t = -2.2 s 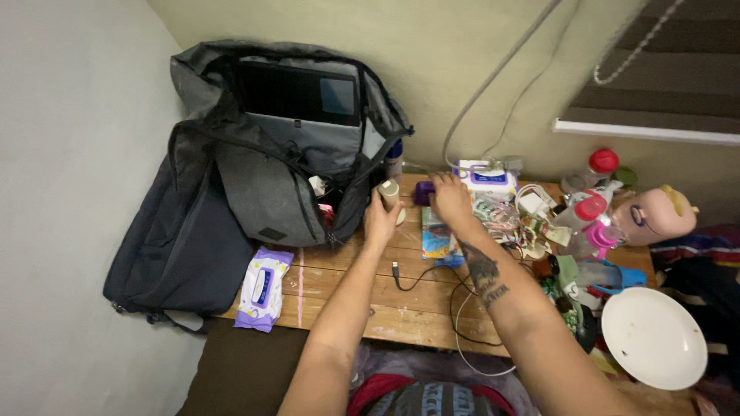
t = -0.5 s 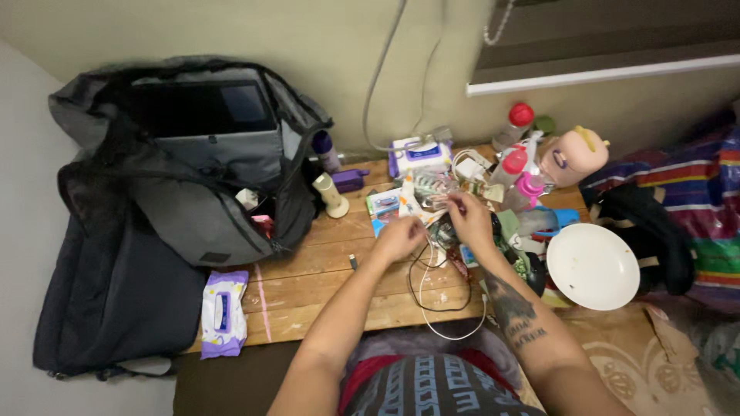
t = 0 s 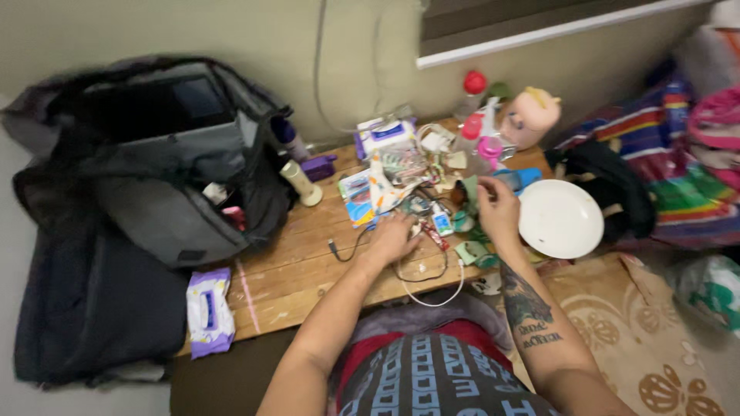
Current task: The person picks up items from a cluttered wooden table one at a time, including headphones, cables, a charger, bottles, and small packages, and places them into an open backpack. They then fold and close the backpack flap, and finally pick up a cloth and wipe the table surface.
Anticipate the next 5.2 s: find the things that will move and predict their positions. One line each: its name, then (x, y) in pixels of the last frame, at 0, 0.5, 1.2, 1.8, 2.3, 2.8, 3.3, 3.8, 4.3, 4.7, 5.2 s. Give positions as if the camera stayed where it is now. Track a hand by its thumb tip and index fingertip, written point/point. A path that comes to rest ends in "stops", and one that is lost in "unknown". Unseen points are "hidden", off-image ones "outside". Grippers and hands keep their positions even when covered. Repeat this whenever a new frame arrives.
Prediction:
black wired mouse: (499, 236) (510, 238) (509, 216) (406, 129) (275, 110) (288, 124) (286, 139) (272, 130) (274, 135) (285, 155) (250, 167)
green patterned sock: (473, 251) (497, 221) (457, 241) stops
left hand: (420, 240)/(415, 223) (498, 234)/(513, 219) (458, 227)/(451, 208) (401, 120)/(389, 79) (296, 109)/(270, 96) (289, 135)/(282, 123) (282, 154)/(269, 133) (254, 158)/(256, 126) (289, 158)/(265, 129) (255, 171)/(275, 142) (245, 187)/(243, 166)
right hand: (480, 187)/(482, 181) (502, 249)/(513, 223) (498, 223)/(516, 206) (436, 115)/(426, 99) (367, 130)/(363, 129) (348, 173)/(346, 169) (344, 171)/(340, 168) (342, 167)/(338, 170) (338, 168)/(331, 168) (336, 161)/(332, 164) (313, 176)/(306, 172)

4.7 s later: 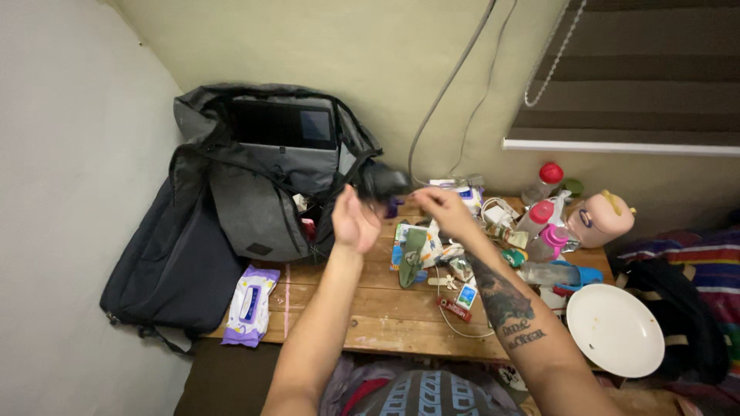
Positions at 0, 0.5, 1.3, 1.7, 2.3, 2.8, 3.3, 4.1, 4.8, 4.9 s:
black wired mouse: (383, 181) (355, 182) (296, 147) hidden hidden hidden hidden hidden hidden hidden
white plate: (615, 330) (615, 330) (615, 330) (615, 330) (615, 330) (627, 324) (622, 333) (638, 344) (602, 320) (602, 320)
round Canroyal mouse pad: hidden hidden (554, 308) (554, 308) (554, 308) (554, 308) (564, 321) (576, 311) (502, 232) (470, 240)
left hand: (354, 187)/(374, 170) (341, 197)/(342, 182) (290, 171)/(292, 143) (318, 179)/(319, 173) (324, 166)/(321, 168) (568, 316)/(562, 309) (567, 359)/(568, 354) (560, 295)/(564, 288) (487, 204)/(486, 205) (454, 200)/(454, 200)
right hand: (416, 200)/(411, 202) (395, 206)/(389, 201) (316, 162)/(314, 153) (330, 173)/(327, 168) (485, 223)/(489, 219) (624, 314)/(636, 311) (666, 362)/(666, 365) (680, 381)/(677, 384) (545, 263)/(533, 253) (503, 258)/(495, 248)

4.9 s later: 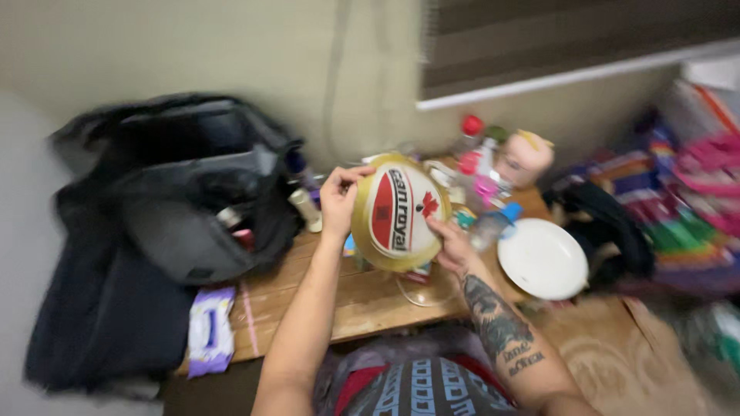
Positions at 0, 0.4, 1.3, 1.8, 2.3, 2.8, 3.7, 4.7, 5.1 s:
round Canroyal mouse pad: (399, 213) (264, 177) hidden hidden (206, 186) stops
Hot Wheels toy car pack: (351, 238) (351, 238) (351, 238) (351, 238) (351, 238) (367, 252) (280, 198) (204, 183) (174, 177)
light green sock: (359, 244) (359, 244) (359, 244) (359, 244) (360, 258) (329, 270) stops
left hand: (361, 180)/(360, 180) (254, 194)/(249, 187) (151, 170)/(146, 166) (313, 191)/(310, 169) (355, 239)/(345, 225) (363, 241)/(351, 213) (233, 191)/(201, 178) (201, 177)/(150, 156) (374, 223)/(372, 206)
right hand: (432, 222)/(424, 214) (275, 210)/(267, 169) (199, 219)/(165, 199) (340, 165)/(340, 156) (420, 217)/(424, 202) (420, 232)/(423, 219) (278, 182)/(279, 166) (228, 160)/(219, 144) (409, 185)/(411, 181)

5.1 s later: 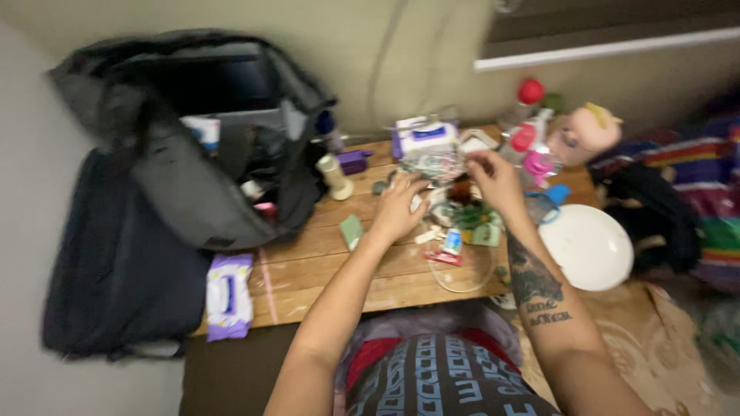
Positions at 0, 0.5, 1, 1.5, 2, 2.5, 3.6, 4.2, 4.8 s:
light green sock: (351, 232) (351, 232) (351, 232) (351, 232) (313, 248) (273, 266) (258, 285) stops
green patterned sock: (480, 225) (482, 222) (548, 222) (543, 287) (421, 241) (288, 269) stops
teal and yellow rolled sock: hidden hidden (528, 275) (525, 272) (408, 225) (284, 247) stops
teal and yellow rolled sock: (506, 195) (506, 195) (506, 195) (504, 190) (338, 236) (270, 247) (268, 257) stops
white carrot-print cloth: (415, 198) (415, 198) (415, 198) (415, 198) (415, 198) (415, 198) (349, 224) (315, 248) (315, 248)
clear bag of pill blisters: (432, 164) (432, 164) (432, 164) (432, 164) (432, 164) (432, 164) (432, 164) (422, 155) (370, 134)
left hand: (427, 203)/(426, 183) (455, 228)/(453, 197) (476, 217)/(478, 198) (509, 211)/(508, 199) (347, 254)/(339, 236) (268, 262)/(265, 255) (338, 233)/(340, 222) (415, 190)/(399, 169) (378, 155)/(357, 140)
right hand: (471, 163)/(471, 157) (480, 233)/(485, 203) (550, 210)/(549, 203) (537, 276)/(536, 261) (424, 220)/(423, 214) (296, 250)/(297, 232) (430, 193)/(435, 176) (431, 173)/(438, 144) (384, 177)/(382, 130)

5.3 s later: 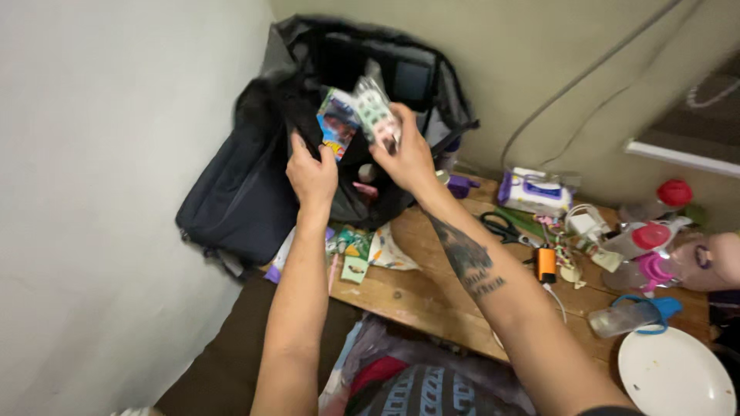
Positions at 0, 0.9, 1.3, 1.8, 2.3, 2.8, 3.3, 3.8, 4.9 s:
Hot Wheels toy car pack: (336, 122) (356, 112) stops
clear bag of pill blisters: (375, 111) (361, 131) (356, 138) stops
small orange box: (546, 263) (546, 263) (550, 264) (495, 247) (480, 242) (465, 237) stops
small white glue bottle: (534, 312) (534, 312) (534, 312) (534, 312) (534, 312) (534, 312) (534, 312) (534, 312) (563, 303)
crumpled silver packet: (527, 284) (527, 284) (527, 284) (527, 284) (527, 284) (527, 284) (527, 284) (527, 284) (504, 272)
left hand: (324, 143)/(299, 118) (457, 182)/(428, 148) (534, 267)/(536, 251) (504, 251)/(498, 230) (483, 243)/(480, 223) (516, 231)/(504, 199) (414, 132)/(410, 103) (525, 258)/(530, 242) (493, 278)/(503, 259)
right hand: (373, 151)/(391, 106) (554, 215)/(558, 205) (547, 275)/(564, 266) (501, 255)/(502, 244) (538, 271)/(535, 262) (521, 247)/(521, 236) (467, 213)/(463, 202) (568, 290)/(573, 286) (545, 301)/(556, 297)

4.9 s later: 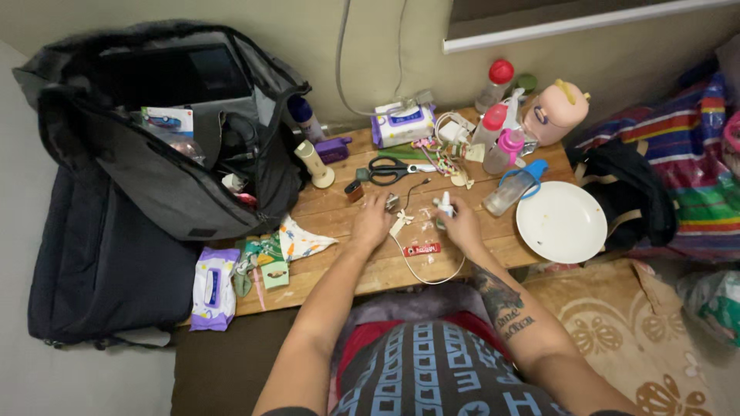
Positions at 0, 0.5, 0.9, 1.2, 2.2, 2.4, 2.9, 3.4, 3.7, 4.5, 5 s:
small white glue bottle: (445, 207) (385, 192) (306, 190) (304, 196) (306, 191) (306, 191) (306, 191) (306, 191) (306, 191) (306, 191) hidden
red Nescafe sachet: (422, 248) (422, 248) (422, 248) (422, 248) (414, 230) (409, 203) (236, 128) hidden hidden hidden hidden
white USB cable: (432, 282) (432, 282) (432, 282) (432, 282) (424, 294) (418, 289) (354, 223) (275, 140) (214, 94) (137, 86) (178, 105)
crumpled silver packet: (393, 205) (383, 209) (374, 213) (374, 213) (393, 209) (376, 202) (214, 123) (233, 159) stops
left hand: (388, 214)/(388, 193) (390, 211)/(378, 180) (315, 191)/(300, 182) (311, 200)/(300, 191) (396, 213)/(393, 201) (383, 200)/(381, 187) (203, 144)/(183, 108) (330, 200)/(318, 171) (165, 160)/(190, 159) (225, 117)/(219, 105) (314, 184)/(316, 176)
right hand: (436, 211)/(444, 203) (385, 197)/(387, 187) (379, 178)/(374, 172) (385, 186)/(380, 180) (420, 238)/(418, 227) (412, 207)/(411, 199) (234, 136)/(235, 125) (242, 91)/(238, 84) (278, 64)/(275, 66) (262, 106)/(257, 82) (365, 162)/(367, 157)

